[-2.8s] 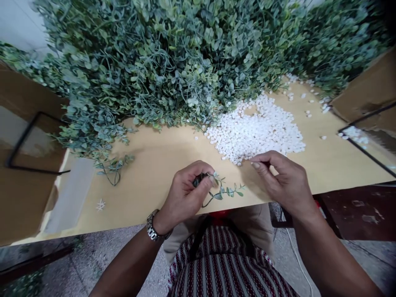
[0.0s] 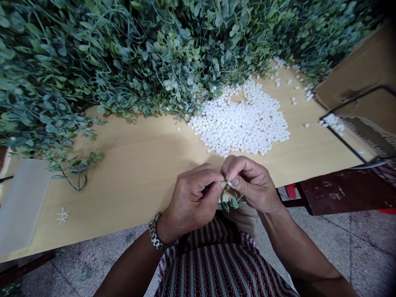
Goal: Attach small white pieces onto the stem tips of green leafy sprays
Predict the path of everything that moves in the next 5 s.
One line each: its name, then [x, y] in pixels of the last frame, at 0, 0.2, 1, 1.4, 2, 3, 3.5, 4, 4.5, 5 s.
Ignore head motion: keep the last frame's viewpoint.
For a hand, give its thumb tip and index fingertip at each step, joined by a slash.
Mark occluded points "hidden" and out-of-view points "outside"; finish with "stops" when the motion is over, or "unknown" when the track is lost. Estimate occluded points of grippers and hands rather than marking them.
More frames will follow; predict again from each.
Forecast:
green leafy spray: [229, 198] [229, 198] [213, 186] [215, 185] [213, 187] [218, 187] [222, 191] [229, 196] stops
small white bud: [230, 183] [229, 183] [216, 170] [217, 177] [218, 179] [214, 177] [220, 178] [227, 181] [224, 178] [224, 178]
left hand: [225, 183]/[229, 193] [226, 183]/[230, 194] [218, 175]/[219, 179] [221, 185]/[223, 179] [219, 187]/[223, 183] [217, 183]/[222, 188] [223, 184]/[227, 190] [228, 186]/[234, 193] [225, 184]/[231, 191] [225, 184]/[230, 190]
right hand: [229, 181]/[230, 183] [230, 181]/[229, 184] [227, 184]/[227, 183] [226, 185]/[224, 191] [225, 184]/[224, 188] [231, 160]/[225, 162] [239, 177]/[239, 178] [239, 181]/[238, 184] [235, 180]/[234, 182] [232, 178]/[231, 179]

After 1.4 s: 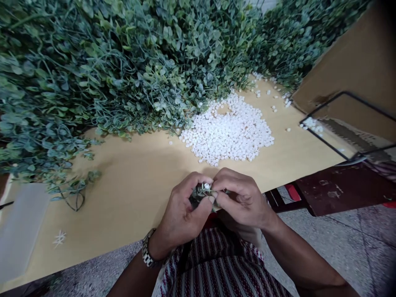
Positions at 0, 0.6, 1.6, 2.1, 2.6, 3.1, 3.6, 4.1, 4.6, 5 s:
green leafy spray: [205, 194] [204, 196] [208, 196] [210, 199] [217, 204] [217, 203] [217, 202] [217, 201] [211, 198] [200, 194]
small white bud: [207, 186] [209, 188] [204, 186] [208, 187] [215, 190] [212, 187] [213, 187] [213, 186] [206, 181] hidden
small white bud: hidden hidden hidden [223, 186] [225, 191] [221, 190] [220, 188] [218, 186] [212, 183] hidden
left hand: [211, 193]/[213, 188] [210, 196]/[213, 191] [207, 192]/[212, 197] [211, 193]/[215, 198] [216, 194]/[222, 201] [214, 193]/[220, 199] [214, 193]/[219, 198] [214, 191]/[220, 195] [211, 186]/[214, 192] [200, 188]/[198, 164]
right hand: [217, 193]/[214, 199] [215, 193]/[214, 196] [221, 168]/[216, 171] [225, 185]/[225, 186] [224, 189]/[226, 191] [222, 188]/[222, 189] [220, 187]/[220, 187] [219, 186]/[219, 187] [223, 185]/[219, 185] [216, 185]/[215, 188]

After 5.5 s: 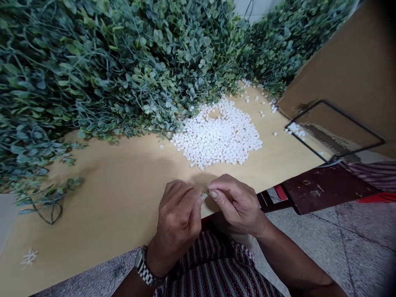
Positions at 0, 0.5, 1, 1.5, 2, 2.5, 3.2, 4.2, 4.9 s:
green leafy spray: [204, 196] [201, 189] [202, 194] [211, 202] [212, 202] [212, 203] [210, 203] hidden hidden
small white bud: hidden hidden [226, 183] [219, 200] [219, 201] [216, 202] [214, 203] hidden hidden
left hand: [200, 197]/[207, 199] [198, 196]/[208, 187] [201, 198]/[208, 197] [205, 203]/[215, 208] [205, 206]/[214, 211] [203, 206]/[211, 214] [202, 203]/[209, 214] [218, 244]/[223, 249] [30, 209]/[28, 225]
right hand: [213, 192]/[207, 188] [238, 163]/[237, 166] [229, 182]/[230, 184] [219, 197]/[221, 198] [219, 198]/[220, 200] [216, 199]/[217, 201] [213, 199]/[215, 204] [230, 188]/[227, 188] unknown

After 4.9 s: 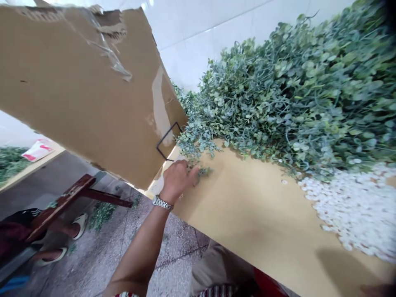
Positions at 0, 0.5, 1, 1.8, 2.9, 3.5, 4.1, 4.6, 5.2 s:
green leafy spray: [202, 171] [270, 205] [279, 206] [278, 224] outside outside outside outside outside
small white bud: hidden hidden hidden hidden outside outside outside [394, 294] outside
left hand: [201, 170]/[193, 176] [271, 213]/[278, 200] [284, 202]/[299, 195] [295, 208]/[296, 205] [388, 286]/outside [384, 291]/outside [369, 287]/outside [359, 279]/outside [381, 284]/outside

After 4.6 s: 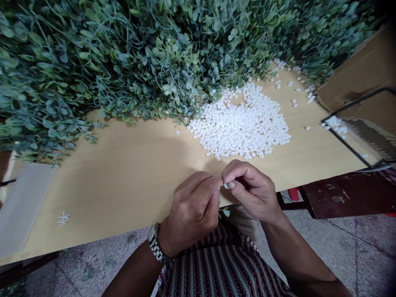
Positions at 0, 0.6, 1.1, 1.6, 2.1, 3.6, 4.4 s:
green leafy spray: [225, 211] [227, 211] [228, 210] [211, 198] [215, 185] [217, 190] [219, 190]
small white bud: [226, 186] [230, 181] [229, 180] [208, 165] [213, 185] hidden hidden
small white bud: hidden hidden hidden hidden hidden [228, 166] [225, 175]
left hand: [214, 189]/[227, 189] [222, 184]/[231, 185] [222, 182]/[230, 183] [209, 170]/[208, 165] [211, 185]/[214, 162] [214, 179]/[219, 181] [213, 180]/[220, 182]
right hand: [228, 183]/[227, 185] [232, 179]/[233, 182] [231, 178]/[231, 180] [252, 174]/[244, 171] [226, 179]/[226, 171] [230, 172]/[232, 169] [225, 178]/[226, 175]

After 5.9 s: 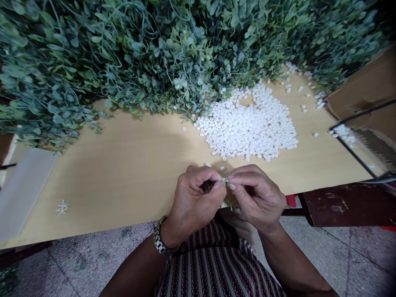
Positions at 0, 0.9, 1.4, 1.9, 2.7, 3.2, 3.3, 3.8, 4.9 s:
green leafy spray: [225, 195] [222, 203] [200, 192] [199, 175] [194, 179] [200, 178] [200, 178] [198, 178] [191, 169]
small white bud: hidden hidden hidden [204, 170] [195, 167] [204, 170] [204, 172] [205, 175] [202, 173]
small white bud: [227, 181] [208, 173] [197, 168] [194, 162] [185, 157] [189, 159] stops
small white bud: hidden hidden hidden hidden [223, 171] [224, 190] [225, 191] [223, 195] [220, 198]
left hand: [219, 184]/[223, 195] [223, 185]/[227, 194] [195, 172]/[192, 167] [206, 196]/[215, 193] [203, 192]/[209, 189] [210, 192]/[217, 199] [209, 193]/[215, 202] [207, 197]/[207, 210] [207, 194]/[211, 206]
right hand: [229, 184]/[227, 183] [230, 189]/[227, 181] [222, 197]/[215, 193] [213, 195]/[208, 196] [227, 174]/[221, 175] [224, 190]/[221, 189] [224, 190]/[222, 190] [223, 195]/[220, 196] [218, 196]/[220, 198]

